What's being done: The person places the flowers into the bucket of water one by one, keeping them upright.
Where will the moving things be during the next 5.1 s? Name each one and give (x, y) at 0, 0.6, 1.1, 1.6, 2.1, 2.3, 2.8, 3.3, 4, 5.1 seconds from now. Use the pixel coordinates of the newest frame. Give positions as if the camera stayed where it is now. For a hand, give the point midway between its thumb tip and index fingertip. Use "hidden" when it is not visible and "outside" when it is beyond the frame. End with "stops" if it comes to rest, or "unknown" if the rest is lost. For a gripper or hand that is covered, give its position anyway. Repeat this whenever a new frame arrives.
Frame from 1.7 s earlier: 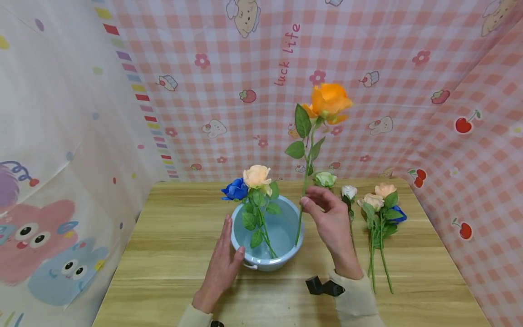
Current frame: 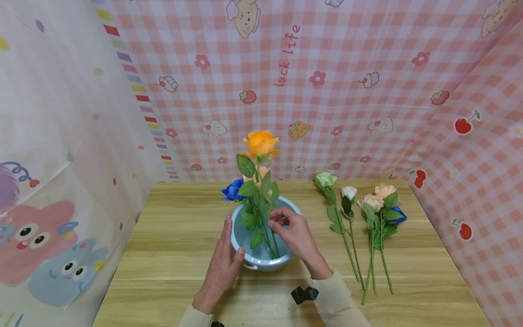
orange rose: (260, 182) (250, 187) (248, 191) stops
right hand: (268, 217) (264, 220) (264, 221) (264, 222) (262, 220) (262, 216) (267, 204) (284, 201) (314, 208) (335, 220)

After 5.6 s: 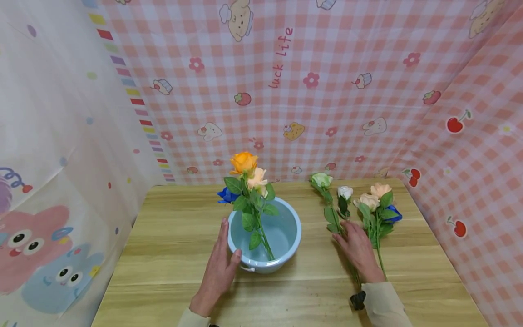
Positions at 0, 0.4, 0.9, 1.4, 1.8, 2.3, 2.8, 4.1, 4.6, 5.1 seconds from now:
pale green rose: (333, 211) (333, 211) (333, 211) (335, 211) (333, 211) (333, 206) (335, 199) (339, 177) (335, 166) (328, 155)
right hand: (333, 225) (334, 230) (335, 233) (337, 234) (337, 234) (338, 232) (339, 229) (334, 213) (327, 204) (318, 197)

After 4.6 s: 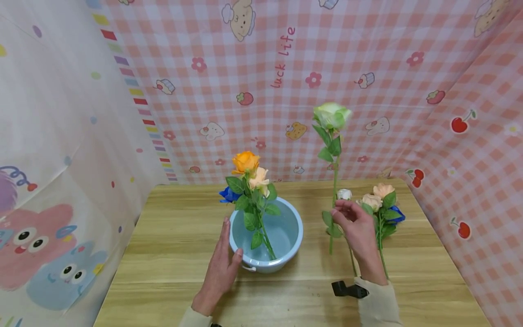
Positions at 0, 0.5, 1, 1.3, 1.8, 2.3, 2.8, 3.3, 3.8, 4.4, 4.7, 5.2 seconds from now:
pale green rose: (336, 165) (330, 154) (322, 148) (317, 147) (298, 160) (284, 173) (263, 184) (247, 189) (243, 192) stops
right hand: (329, 204) (320, 197) (311, 193) (303, 194) (289, 203) (279, 212) (271, 220) (266, 222) (263, 224) (263, 225) (261, 221) (268, 207)

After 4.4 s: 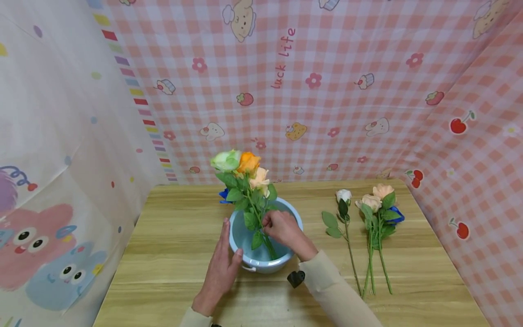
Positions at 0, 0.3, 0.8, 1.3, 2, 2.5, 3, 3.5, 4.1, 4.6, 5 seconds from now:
right hand: (263, 226) (261, 222) (268, 207) (297, 204) (345, 211) (373, 216) (381, 222) (380, 232) (375, 237) stops

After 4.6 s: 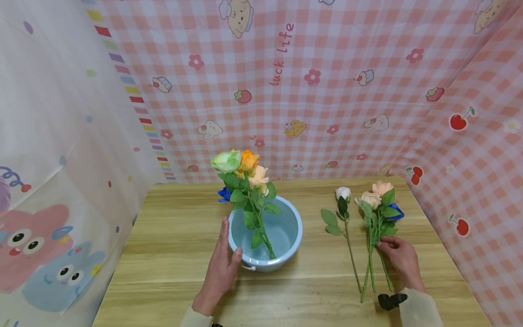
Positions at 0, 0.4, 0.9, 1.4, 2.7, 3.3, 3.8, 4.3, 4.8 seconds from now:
peach rose: (380, 217) (380, 218) (380, 217) (382, 213) (388, 199) (384, 192) (370, 187) (357, 185) (343, 180)
right hand: (373, 237) (372, 238) (374, 239) (377, 237) (375, 226) (369, 221) (358, 220) (345, 218) (332, 216)

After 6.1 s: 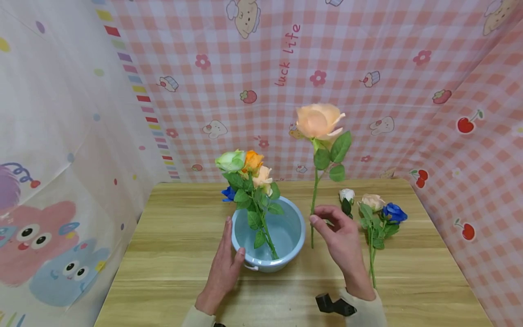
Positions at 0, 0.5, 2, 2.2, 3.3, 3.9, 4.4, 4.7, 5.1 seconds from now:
peach rose: (317, 169) (305, 168) (267, 188) (263, 189) (264, 198) stops
right hand: (309, 212) (297, 213) (269, 222) (268, 221) (266, 223) (286, 214) (323, 216) (344, 219) (362, 223)

